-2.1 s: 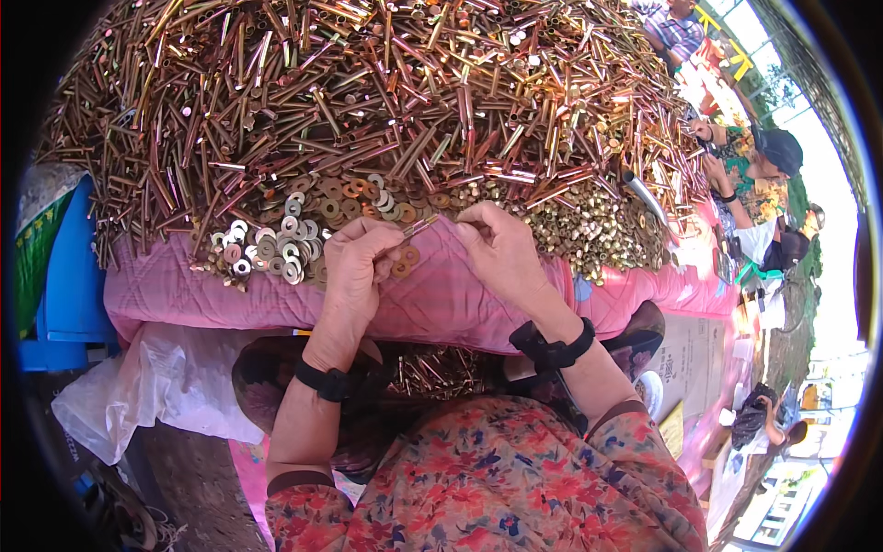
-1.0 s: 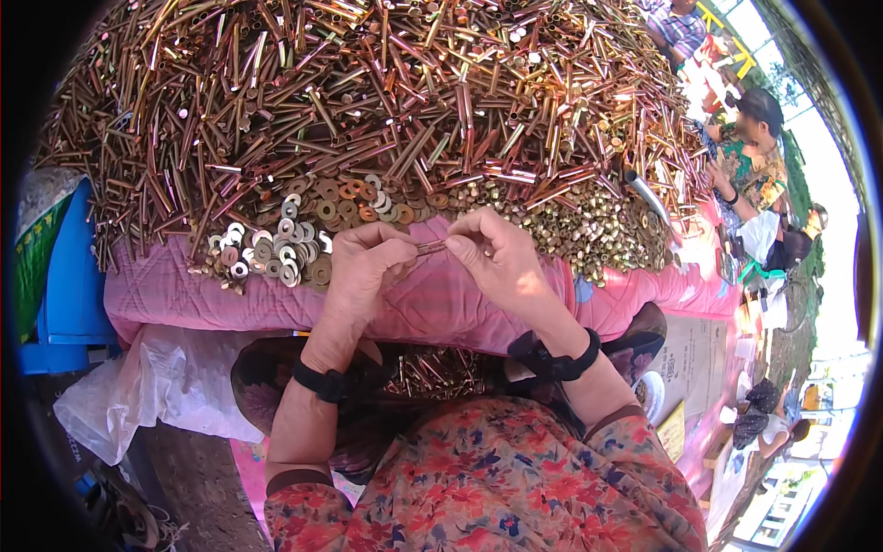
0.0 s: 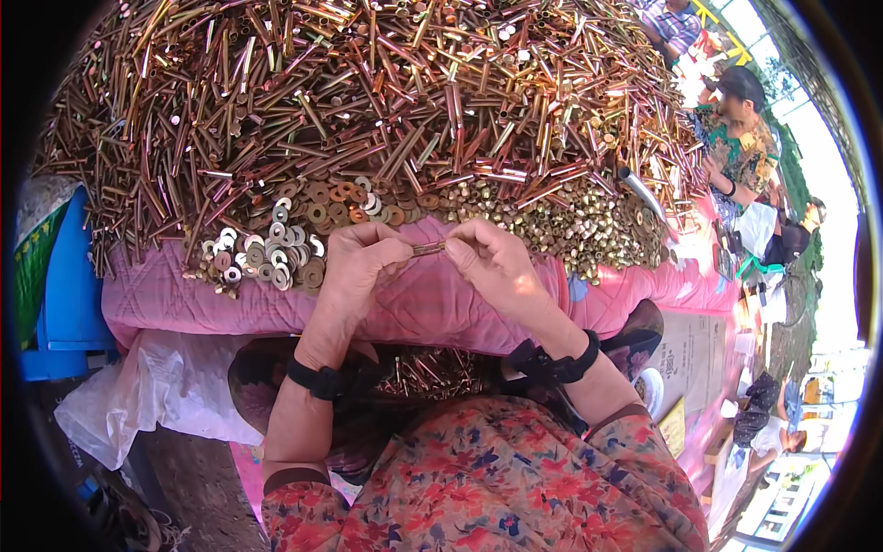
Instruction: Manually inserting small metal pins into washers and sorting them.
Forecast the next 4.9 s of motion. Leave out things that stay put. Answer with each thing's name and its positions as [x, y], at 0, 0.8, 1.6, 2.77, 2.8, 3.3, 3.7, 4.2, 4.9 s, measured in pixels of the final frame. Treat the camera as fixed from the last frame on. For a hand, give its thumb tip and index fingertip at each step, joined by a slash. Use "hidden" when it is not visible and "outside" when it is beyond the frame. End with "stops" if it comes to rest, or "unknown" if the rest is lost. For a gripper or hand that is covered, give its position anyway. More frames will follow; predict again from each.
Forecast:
threaded metal pin: hidden hidden hidden [420, 209] [420, 209] [403, 198] [400, 206] [404, 236] [402, 220]
copper-coloured metal sleeve: hidden hidden hidden hidden hidden [457, 113] [463, 173] [437, 220] [402, 220]
left hand: [406, 246]/[404, 248] [419, 254]/[417, 255] [383, 205]/[375, 194] [404, 222]/[413, 239] [403, 222]/[412, 240] [386, 211]/[399, 225] [377, 217]/[384, 222] [400, 223]/[406, 230] [387, 226]/[384, 225]
right hand: [448, 248]/[452, 251] [456, 238]/[463, 261] [429, 212]/[438, 196] [444, 199]/[443, 186] [444, 200]/[443, 186] [454, 174]/[459, 160] [505, 161]/[498, 162] [472, 199]/[461, 201] [454, 229]/[457, 222]

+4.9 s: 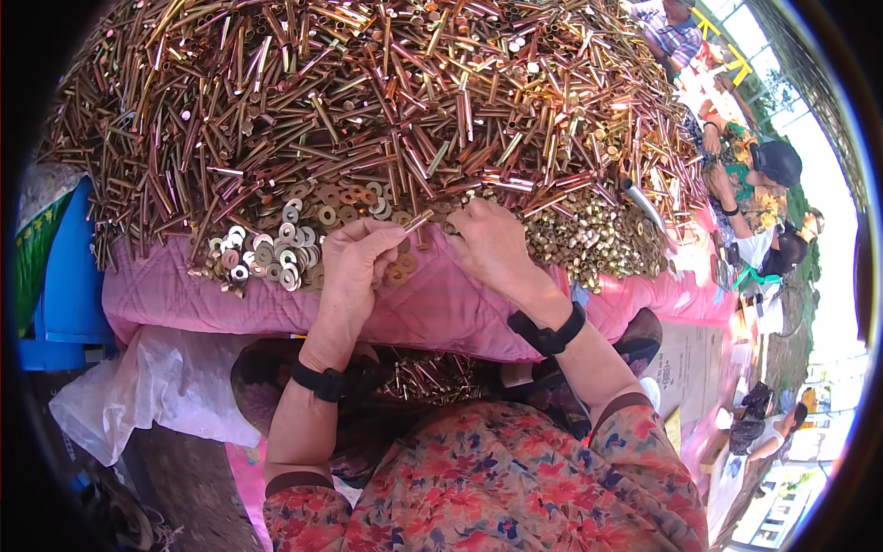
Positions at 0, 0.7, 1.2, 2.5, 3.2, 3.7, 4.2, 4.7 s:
threaded metal pin: [413, 225] [420, 246] [435, 248] [453, 343] hidden hidden hidden hidden
copper-coloured metal sleeve: [413, 225] [417, 247] [435, 248] [453, 343] hidden hidden hidden hidden
threaded metal pin: hidden hidden hidden hidden [403, 221] [435, 227] [424, 218] [419, 221]
left hand: [398, 230]/[395, 229] [407, 241]/[404, 249] [413, 249]/[411, 253] [451, 266]/[446, 260] [397, 229]/[405, 219] [421, 234]/[422, 233] [407, 225]/[409, 239] [404, 226]/[405, 231]
right hand: [461, 236]/[464, 229] [458, 237]/[449, 222] [452, 235]/[454, 248] [472, 226]/[487, 234] [465, 220]/[469, 219] [454, 217]/[456, 215] [474, 183]/[471, 176] [467, 201]/[453, 187]

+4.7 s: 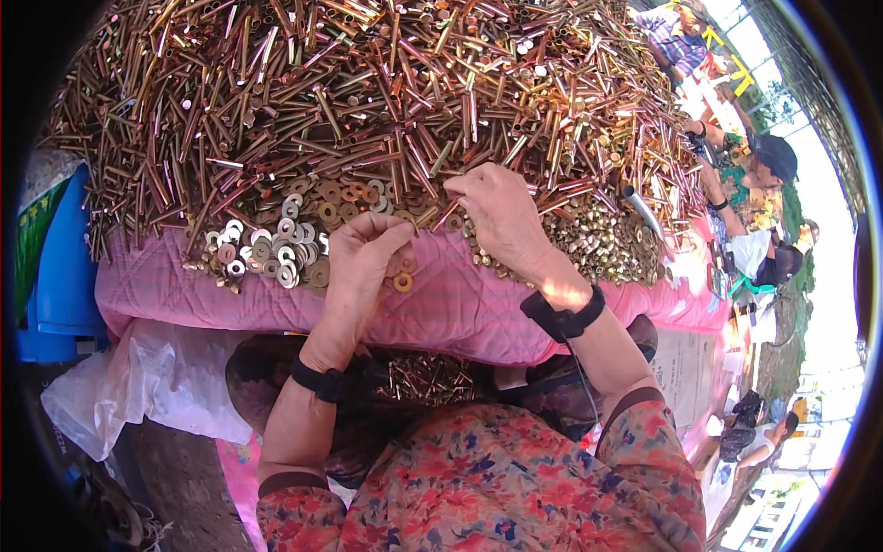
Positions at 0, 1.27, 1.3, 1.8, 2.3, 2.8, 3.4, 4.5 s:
threaded metal pin: [421, 221] [419, 224] [419, 224] [429, 235] [431, 244] [432, 247] [444, 254] hidden
copper-coloured metal sleeve: [447, 211] [419, 224] [419, 224] [429, 235] [431, 244] [432, 247] [444, 254] hidden
left hand: [406, 225]/[406, 230] [401, 234]/[399, 231] [401, 235]/[399, 231] [408, 244]/[409, 234] [412, 247]/[413, 241] [414, 249]/[415, 244] [425, 255]/[424, 249] [388, 192]/[391, 186]
right hand: [469, 203]/[456, 188] [466, 239]/[471, 228] [463, 241]/[467, 229] [468, 223]/[455, 216] [461, 240]/[453, 222] [462, 242]/[456, 222] [461, 246]/[466, 252] [459, 232]/[449, 220]

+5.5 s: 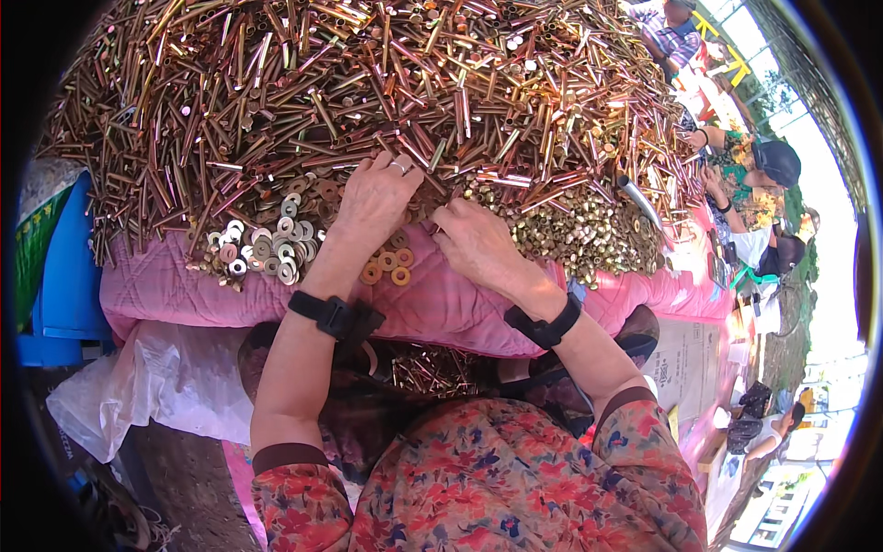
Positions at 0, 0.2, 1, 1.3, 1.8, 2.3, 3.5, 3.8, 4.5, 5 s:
threaded metal pin: hidden hidden [416, 213] [415, 209] [408, 212] [419, 226] [415, 231] [416, 232] [429, 233] [437, 247]
copper-coloured metal sleeve: hidden hidden hidden hidden [462, 190] [450, 207] [415, 231] [416, 232] [429, 233] [437, 247]
left hand: [399, 191]/[413, 180] [401, 170]/[408, 157] [402, 222]/[405, 216] [399, 220]/[402, 219] [388, 217]/[389, 217] [400, 220]/[403, 221] [402, 230]/[403, 231] [402, 232]/[403, 233] [408, 237]/[408, 240] [415, 248]/[414, 251]
right hand: [442, 235]/[442, 222] [439, 234]/[440, 222] [438, 206]/[438, 208] [426, 221]/[430, 215] [468, 184]/[477, 168] [476, 193]/[482, 181] [475, 252]/[475, 243] [476, 253]/[476, 246] [466, 240]/[466, 229] [465, 239]/[459, 234]

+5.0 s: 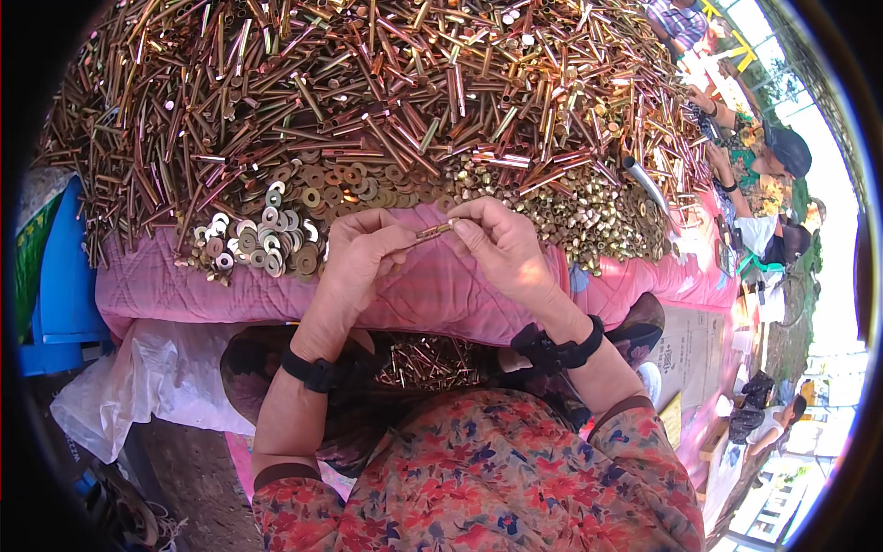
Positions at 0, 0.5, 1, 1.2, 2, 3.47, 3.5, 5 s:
threaded metal pin: [430, 233] [441, 241] [442, 240] [453, 284] hidden hidden hidden hidden
copper-coloured metal sleeve: [430, 233] [441, 241] [442, 240] [453, 284] hidden hidden hidden hidden
threaded metal pin: hidden hidden hidden hidden hidden [399, 185] [398, 185] [418, 202]
left hand: [406, 235]/[405, 239] [418, 241]/[416, 242] [419, 239]/[417, 240] [433, 264]/[429, 270] [379, 190]/[372, 174] [378, 197]/[393, 188] [379, 198]/[393, 189] [395, 211]/[391, 215]
right hand: [460, 225]/[454, 219] [453, 230]/[466, 243] [459, 225]/[464, 241] [457, 237]/[465, 253] [441, 217]/[452, 217] [422, 176]/[430, 173] [422, 176]/[430, 174] [466, 177]/[488, 155]

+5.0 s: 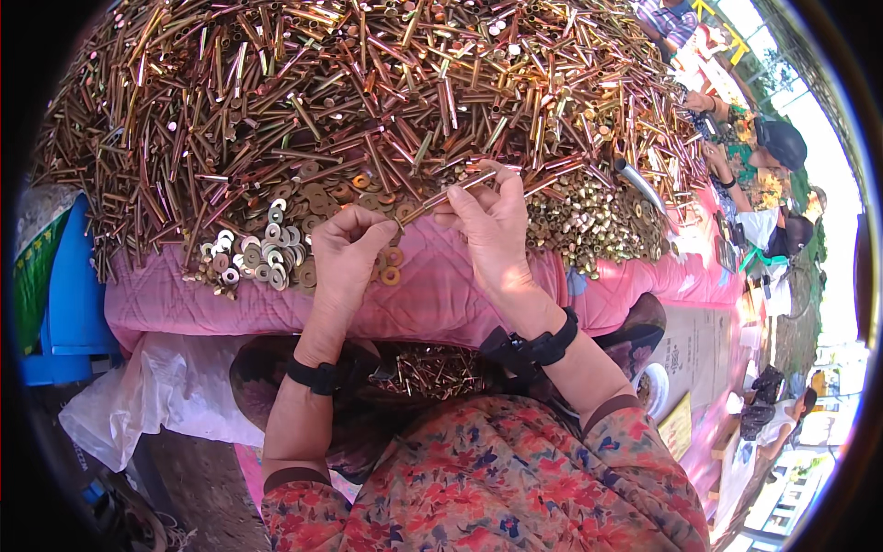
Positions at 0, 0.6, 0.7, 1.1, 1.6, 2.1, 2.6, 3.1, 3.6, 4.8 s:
threaded metal pin: [413, 214] [406, 237] [417, 219] [417, 221] [429, 238] [431, 246] [442, 252] [440, 251] [444, 255] hidden
copper-coloured metal sleeve: [462, 186] [406, 237] [417, 219] [417, 221] [429, 238] [431, 246] [442, 252] [440, 251] [444, 255] hidden
left hand: [391, 224]/[387, 227] [392, 209]/[404, 216] [401, 220]/[408, 224] [403, 228]/[401, 226] [412, 243]/[408, 244] [414, 248]/[412, 250] [426, 253]/[423, 255] [418, 250]/[416, 252] [426, 252]/[423, 252] [383, 167]/[391, 152]
right hand: [457, 188]/[479, 166] [438, 218]/[437, 205] [468, 209]/[466, 202] [478, 251]/[483, 245] [474, 235]/[471, 224] [461, 242]/[458, 231] [460, 249]/[459, 246] [454, 251]/[459, 252] [457, 249]/[467, 247] [447, 227]/[455, 223]

